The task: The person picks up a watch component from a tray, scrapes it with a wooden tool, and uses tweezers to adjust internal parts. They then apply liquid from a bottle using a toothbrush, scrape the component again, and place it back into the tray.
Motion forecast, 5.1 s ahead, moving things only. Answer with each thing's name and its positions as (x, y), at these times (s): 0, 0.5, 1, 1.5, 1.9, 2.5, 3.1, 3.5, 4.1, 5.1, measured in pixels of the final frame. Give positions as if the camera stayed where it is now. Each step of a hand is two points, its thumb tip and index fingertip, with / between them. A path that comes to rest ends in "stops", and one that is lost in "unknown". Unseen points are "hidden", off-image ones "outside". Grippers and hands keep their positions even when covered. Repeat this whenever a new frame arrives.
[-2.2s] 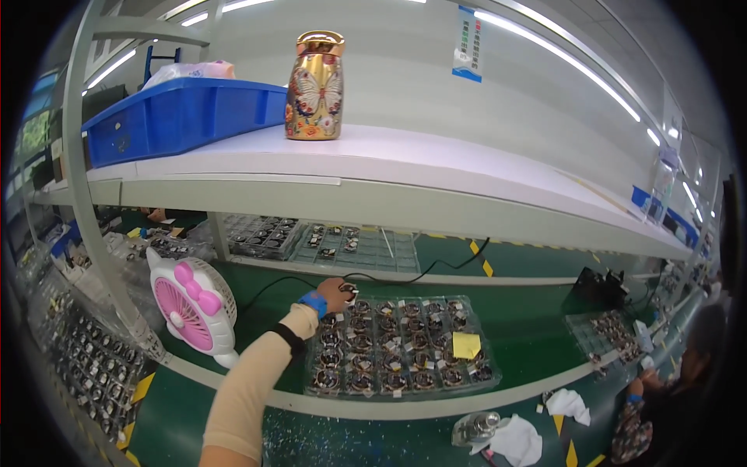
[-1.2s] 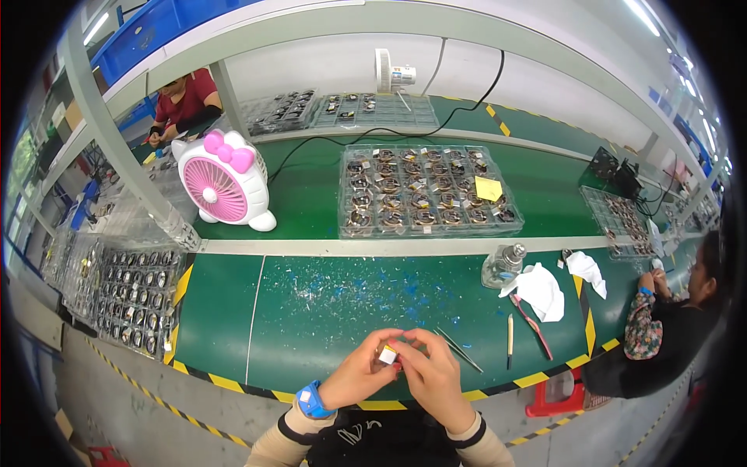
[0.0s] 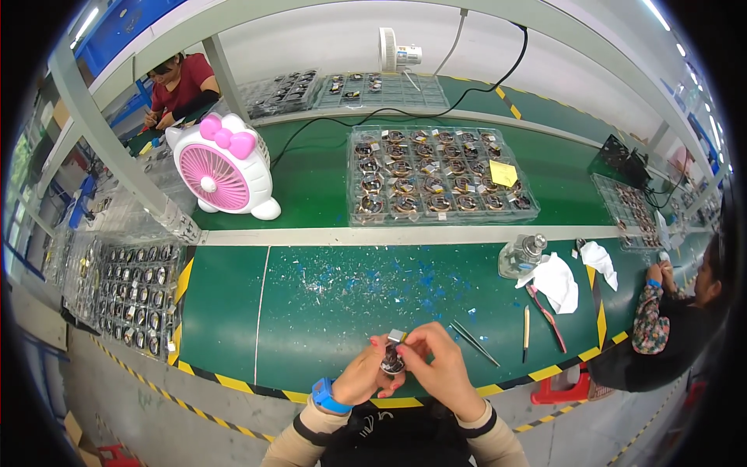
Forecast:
wooden scraping tool: (526, 333) (526, 333) (526, 333) (526, 333) (526, 333) (523, 328) (513, 326) stops
pink toothbrush: (549, 318) (549, 318) (549, 318) (549, 318) (549, 318) (549, 318) (543, 310) (560, 281) (553, 268) (430, 369)
left hand: (375, 333)/(407, 348) (380, 340)/(403, 342) (408, 382)/(395, 349) (398, 382)/(376, 343) (392, 383)/(374, 346) (396, 381)/(375, 350) (392, 373)/(371, 348) unknown
right hand: (397, 349)/(401, 345) (398, 351)/(406, 343) (413, 348)/(416, 345) (468, 343)/(472, 336) (474, 347)/(476, 333) (521, 339)/(520, 329) (546, 319)/(548, 310) (561, 285)/(562, 278) (554, 269)/(553, 269) (409, 373)/(426, 377)

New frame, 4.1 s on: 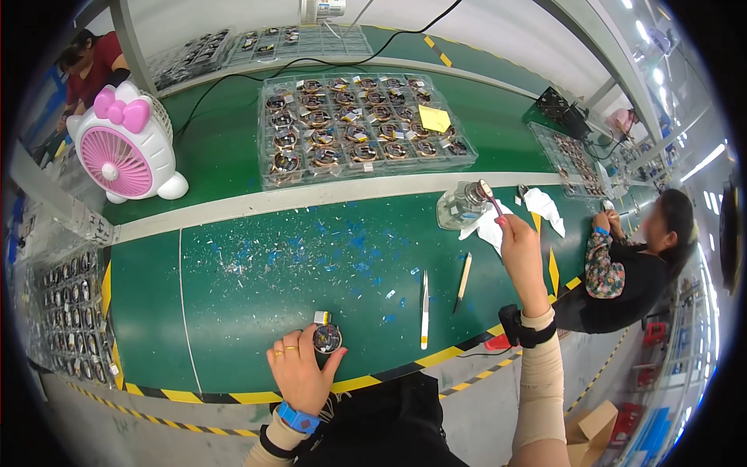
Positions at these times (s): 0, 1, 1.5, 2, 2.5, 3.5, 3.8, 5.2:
pink toothbrush: (502, 218) (383, 345) (386, 344) (387, 335) (388, 336) (388, 337) (394, 340) (431, 306)
right hand: (501, 218)/(500, 219) (358, 348)/(378, 350) (356, 350)/(382, 348) (356, 348)/(380, 346) (346, 347)/(367, 343) (344, 345)/(355, 341) (352, 349)/(362, 347) (410, 299)/(411, 298)

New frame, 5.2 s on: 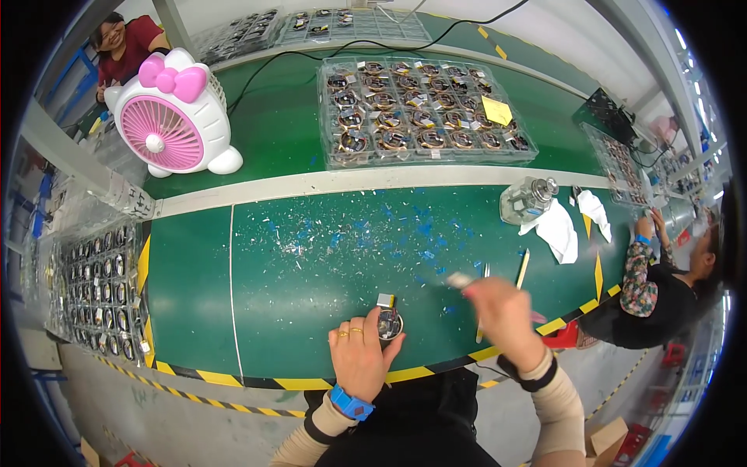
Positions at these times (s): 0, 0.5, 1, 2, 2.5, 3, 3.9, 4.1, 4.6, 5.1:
wooden scraping tool: (521, 274) (521, 274) (522, 272) (440, 327) (428, 350) (424, 355) (425, 353) stops
pink toothbrush: (497, 300) (541, 267) stops
right hand: (471, 291)/(472, 291) (509, 272)/(510, 255) (508, 280)/(508, 265) (425, 334)/(420, 316) (402, 347)/(403, 337) (398, 348)/(405, 339) (396, 345)/(405, 339) (398, 343)/(405, 335) (396, 348)/(403, 340) (397, 341)/(404, 335)

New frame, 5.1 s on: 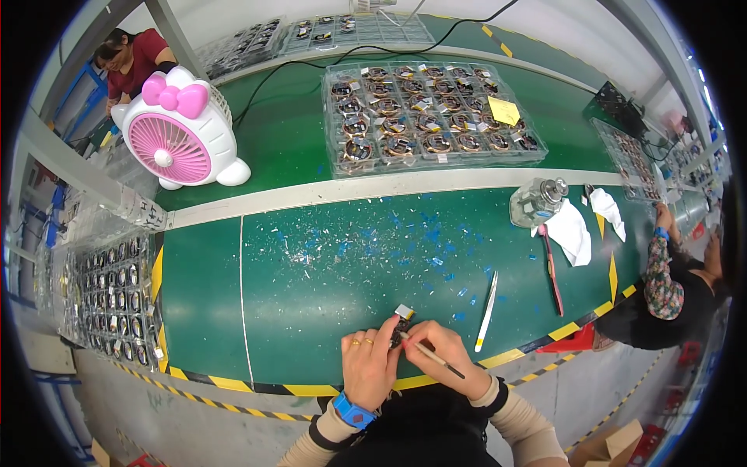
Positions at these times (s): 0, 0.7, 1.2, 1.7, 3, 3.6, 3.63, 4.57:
round watch component with battery: (398, 333) (390, 330) (392, 329) (393, 327) (391, 322) stops
wooden scraping tool: (433, 355) (435, 349) (437, 346) (434, 349) (434, 341) (428, 340) (428, 340) (434, 337)
left hand: (393, 347)/(394, 316) (393, 343)/(380, 313) stops
right hand: (405, 348)/(413, 342) (409, 347)/(412, 343) (409, 344)/(411, 340) (408, 345)/(411, 341) (406, 336)/(409, 334) (402, 338)/(406, 335) (402, 339)/(405, 335) (405, 333)/(409, 328)

